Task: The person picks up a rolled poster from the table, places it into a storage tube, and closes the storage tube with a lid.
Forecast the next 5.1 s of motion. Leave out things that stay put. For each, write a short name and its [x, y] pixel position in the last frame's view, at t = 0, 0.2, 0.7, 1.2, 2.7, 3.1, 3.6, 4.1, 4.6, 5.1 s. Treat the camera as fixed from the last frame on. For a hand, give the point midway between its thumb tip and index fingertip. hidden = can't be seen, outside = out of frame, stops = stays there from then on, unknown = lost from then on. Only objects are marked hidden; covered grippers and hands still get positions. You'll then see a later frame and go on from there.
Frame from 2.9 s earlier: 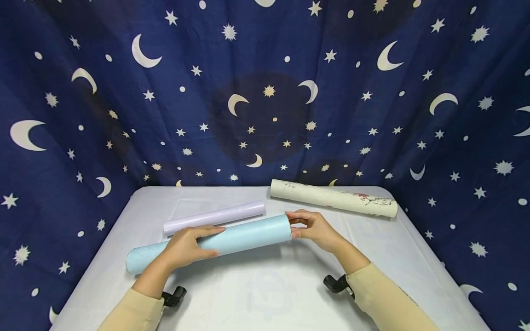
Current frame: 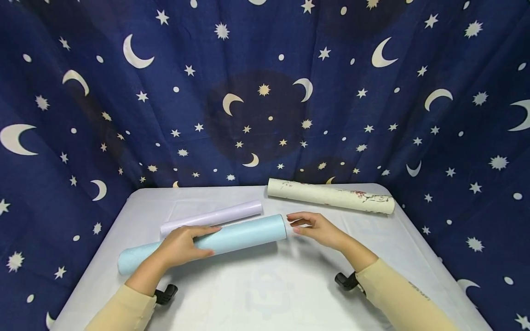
light blue storage tube: [204, 244] [200, 240] [191, 227] [181, 215] [185, 207] stops
left hand: [226, 242] [223, 238] [215, 225] [207, 210] [209, 202] [210, 202] [211, 202] [212, 202] [211, 201] [217, 209]
right hand: [298, 225] [303, 221] [318, 213] [327, 202] [337, 190] [337, 189] [337, 188] [336, 190] [333, 192] [334, 194]

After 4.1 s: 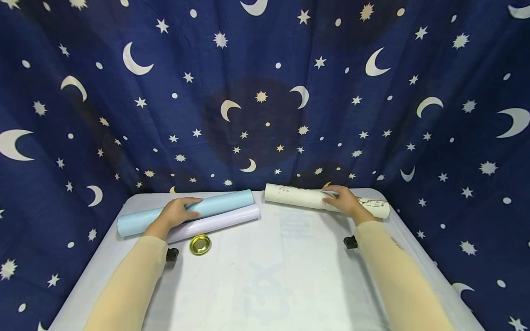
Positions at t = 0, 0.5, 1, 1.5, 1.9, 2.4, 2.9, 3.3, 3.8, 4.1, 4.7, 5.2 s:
cream floral storage tube: [327, 200] [327, 201] [327, 201] [327, 201] [327, 202] [330, 205] [332, 207] [336, 210] [336, 212] [337, 214] [336, 220] [336, 223]
left hand: [209, 207] [208, 206] [214, 214] [212, 225] [211, 227] [211, 228] [211, 229] [211, 229] [209, 227] [206, 227] [200, 231] [201, 229]
right hand: [332, 195] [330, 197] [330, 199] [330, 199] [329, 200] [331, 203] [332, 205] [336, 208] [336, 210] [337, 212] [337, 218] [337, 223]

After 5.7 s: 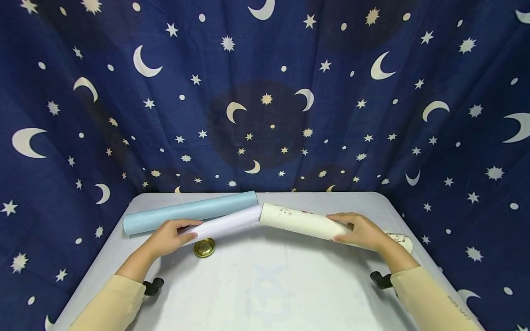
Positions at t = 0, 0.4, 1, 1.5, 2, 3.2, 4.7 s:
rolled lavender poster: [210, 229] [212, 230] [214, 231] [215, 232] [217, 233] [225, 233] [232, 232]
cream floral storage tube: [335, 229] [334, 231] [331, 234] [329, 235] [326, 236] [322, 237] [318, 237]
left hand: [208, 230] [210, 232] [212, 233] [213, 233] [215, 231] [224, 230] [232, 230]
right hand: [339, 229] [337, 230] [334, 233] [331, 235] [329, 236] [325, 237] [322, 237]

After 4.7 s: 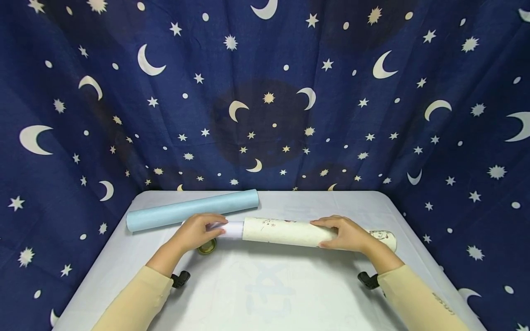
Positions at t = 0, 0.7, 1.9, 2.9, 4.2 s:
left hand: [234, 228] [209, 222] [211, 224] [220, 227] [233, 230]

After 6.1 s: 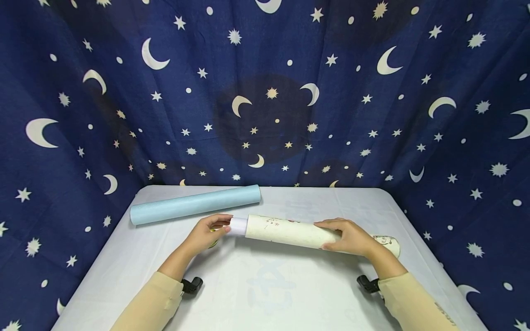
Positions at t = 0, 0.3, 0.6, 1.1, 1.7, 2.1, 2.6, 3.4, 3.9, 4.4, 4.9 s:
left hand: [240, 223] [243, 225] [245, 226] [249, 228] [253, 229] [253, 229] [249, 230] [228, 226] [217, 229] [214, 232] [217, 236]

